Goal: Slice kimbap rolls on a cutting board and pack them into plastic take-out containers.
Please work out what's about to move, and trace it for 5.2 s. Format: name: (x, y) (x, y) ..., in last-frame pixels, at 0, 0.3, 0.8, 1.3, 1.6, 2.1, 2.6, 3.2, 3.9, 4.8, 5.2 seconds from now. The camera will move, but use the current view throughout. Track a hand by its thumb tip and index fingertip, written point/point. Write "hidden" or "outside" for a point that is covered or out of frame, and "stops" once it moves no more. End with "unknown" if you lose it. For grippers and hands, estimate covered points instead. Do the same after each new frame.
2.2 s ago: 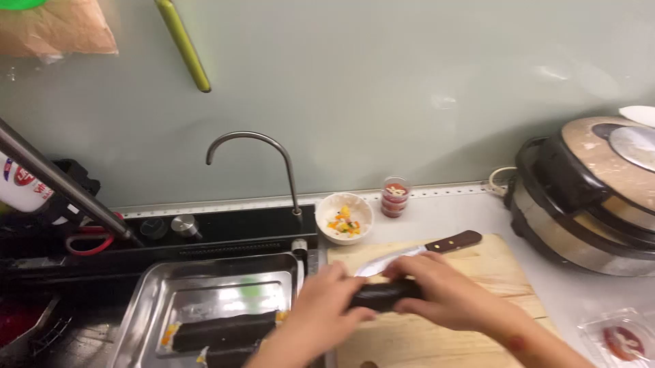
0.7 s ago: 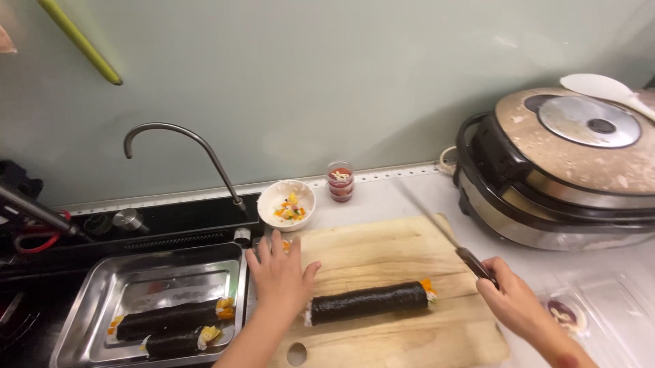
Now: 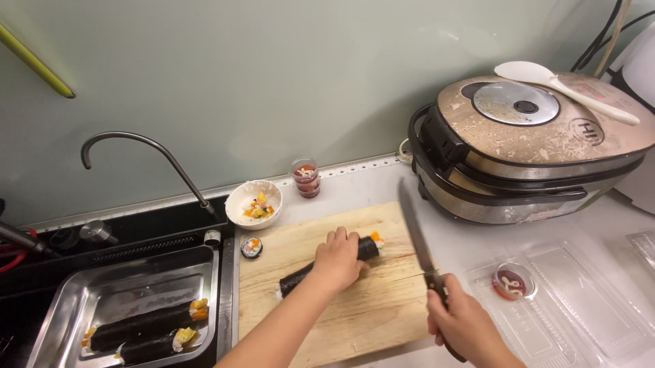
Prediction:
long seaweed-wrapped kimbap roll: (327, 266) (326, 268) (326, 267) (324, 267) (324, 268) (327, 267) (328, 286) (320, 277) (314, 282) (296, 278) (303, 278)
kitchen knife with dark wooden handle: (427, 268) (398, 274) (397, 276) (379, 257) (388, 272) (398, 288) (411, 274) (392, 276) (372, 274) (405, 264) (398, 267)
left hand: (366, 268)/(354, 242) (375, 269)/(357, 238) (368, 258)/(356, 238) (364, 254)/(355, 236) (364, 254)/(355, 238) (345, 280)/(329, 253) (329, 287)/(352, 285) (352, 292)/(333, 240) (355, 275)/(350, 251) (338, 254)/(331, 228) (340, 283)/(333, 257)
right hand: (424, 292)/(431, 299) (408, 305)/(422, 303) (410, 305)/(422, 302) (388, 281)/(400, 278) (396, 299)/(410, 296) (415, 323)/(427, 316) (416, 296)/(425, 312) (399, 308)/(409, 318) (378, 299)/(391, 300) (416, 291)/(427, 288) (411, 289)/(420, 291)

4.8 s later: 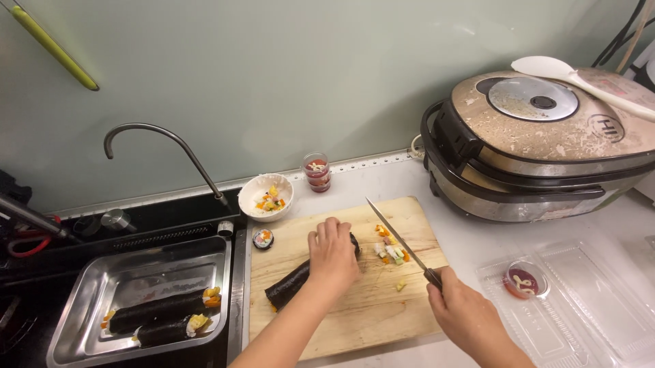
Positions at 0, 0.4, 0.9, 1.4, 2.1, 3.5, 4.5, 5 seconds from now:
kitchen knife with dark wooden handle: (420, 262) (412, 264) (392, 287) (417, 276) (445, 264) (435, 298) (328, 200) (368, 213)
rice and vegetable trimmings: (390, 248) (390, 248) (390, 248) (390, 248) (399, 249) (400, 259) (261, 195) (267, 203)
left hand: (352, 251)/(346, 225) (354, 279)/(347, 254) (347, 267)/(336, 253) (381, 253)/(371, 236) (390, 258)/(380, 253) (401, 274)/(397, 246) (256, 201)/(254, 170) (250, 186)/(244, 167)
right hand: (430, 289)/(442, 287) (425, 287)/(434, 289) (405, 314)/(417, 311) (424, 297)/(432, 314) (448, 280)/(452, 277) (451, 320)/(448, 310) (347, 212)/(342, 198) (378, 228)/(379, 212)

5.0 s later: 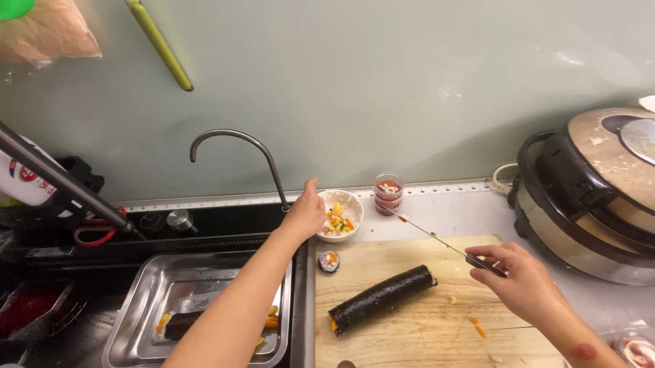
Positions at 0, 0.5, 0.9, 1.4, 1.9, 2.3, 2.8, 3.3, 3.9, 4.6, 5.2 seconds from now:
kitchen knife with dark wooden handle: (455, 250) (480, 259) (525, 309) outside outside (456, 317) (447, 255) (551, 330) outside (461, 263) (505, 293)
left hand: (321, 201)/(316, 180) (326, 223)/(337, 192) (430, 288)/(454, 264) (510, 366)/(502, 308) (482, 340)/(479, 306) (419, 259)/(419, 240) (327, 206)/(325, 191) (354, 214)/(364, 193) (493, 320)/(497, 296) (322, 219)/(326, 200) (334, 219)/(338, 199)
right hand: (469, 271)/(468, 252) (493, 281)/(495, 266) (543, 340)/(541, 327) outside outside (469, 336)/(464, 324) (460, 272)/(455, 264) (574, 365)/(570, 352) outside (473, 282)/(471, 272) (520, 317)/(519, 310)

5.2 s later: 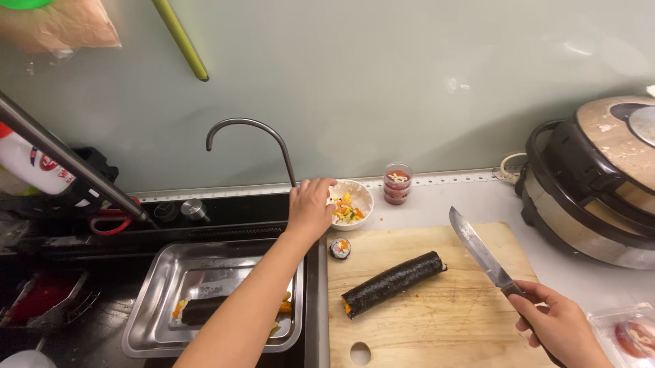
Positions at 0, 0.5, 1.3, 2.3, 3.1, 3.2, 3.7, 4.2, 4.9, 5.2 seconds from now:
long seaweed-wrapped kimbap roll: (393, 283) (384, 279) (404, 280) (405, 275) (405, 275) (405, 275) (406, 279) (403, 278) stops
kitchen knife with dark wooden handle: (496, 274) (505, 290) (472, 308) (446, 265) (491, 273) (483, 283) (468, 306) (463, 295) (454, 286) (465, 322)
left hand: (332, 206)/(335, 186) (417, 288)/(401, 256) (446, 290)/(436, 262) (403, 221)/(409, 216) (354, 206)/(360, 191) (401, 234)/(395, 204) (446, 291)/(432, 263) (443, 287)/(433, 264) (436, 282)/(432, 263) (433, 280)/(428, 260)
right hand: (511, 296)/(510, 290) (507, 316)/(502, 324) (476, 340)/(494, 350) (446, 291)/(439, 299) (490, 295)/(485, 304) (485, 310)/(481, 315) (477, 342)/(490, 343) (467, 326)/(480, 330) (457, 303)/(468, 316) (470, 352)/(488, 359)

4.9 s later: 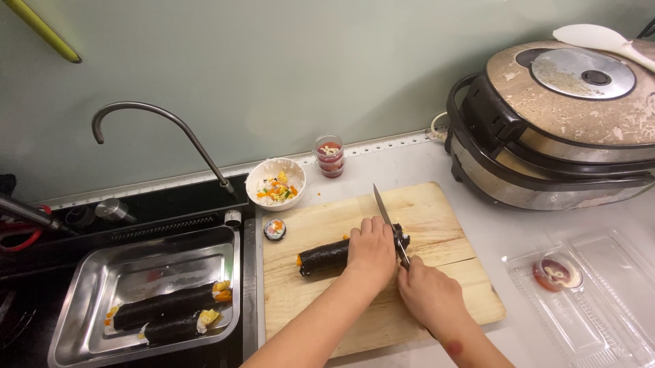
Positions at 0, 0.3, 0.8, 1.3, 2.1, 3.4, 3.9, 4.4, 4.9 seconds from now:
kitchen knife with dark wooden handle: (401, 251) (415, 284) (415, 268) (405, 262) (402, 278) (395, 260) (401, 286) (404, 272) (403, 280)
left hand: (385, 250)/(380, 232) (383, 249)/(377, 230) (386, 261)/(373, 230) (376, 257)/(375, 233) (376, 251)/(372, 230) (373, 253)/(367, 232) (373, 250)/(367, 230) (378, 261)/(363, 233) (375, 259)/(362, 234)
right hand: (404, 268)/(415, 279) (420, 311)/(437, 315) (422, 298)/(438, 302) (406, 282)/(421, 294) (406, 301)/(419, 309) (398, 283)/(411, 294) (407, 314)/(423, 318) (411, 302)/(430, 310) (410, 308)/(428, 317)

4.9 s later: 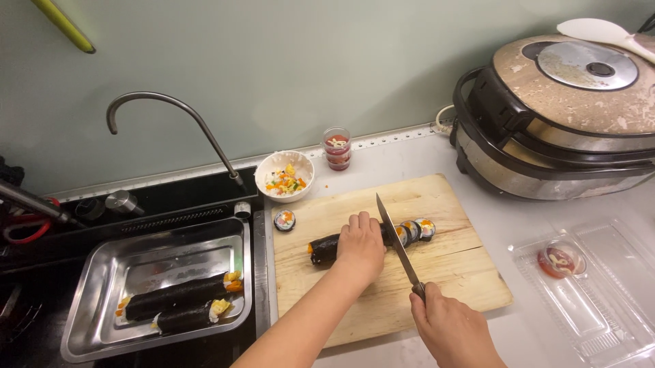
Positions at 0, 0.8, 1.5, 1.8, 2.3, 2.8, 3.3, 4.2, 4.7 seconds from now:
long seaweed-wrapped kimbap roll: (347, 244) (343, 245) (345, 245) (350, 251) (344, 251) (341, 251) (342, 253) (336, 252) (341, 247)
kitchen knife with dark wooden handle: (408, 269) (389, 251) (402, 267) (413, 261) (397, 261) (392, 266) (393, 267) (390, 274) (401, 270)
left hand: (380, 250)/(367, 226) (375, 255)/(367, 225) (367, 256)/(362, 229) (380, 256)/(361, 232) (370, 260)/(361, 216) (368, 256)/(358, 232) (366, 255)/(360, 232) (367, 256)/(353, 224) (371, 253)/(357, 236)
right hand: (416, 296)/(434, 304) (389, 265)/(403, 275) (410, 299)/(428, 307) (412, 287)/(425, 305) (404, 290)/(420, 305) (398, 292)/(415, 301) (396, 290)/(413, 294) (393, 295)/(409, 303) (405, 290)/(418, 312)

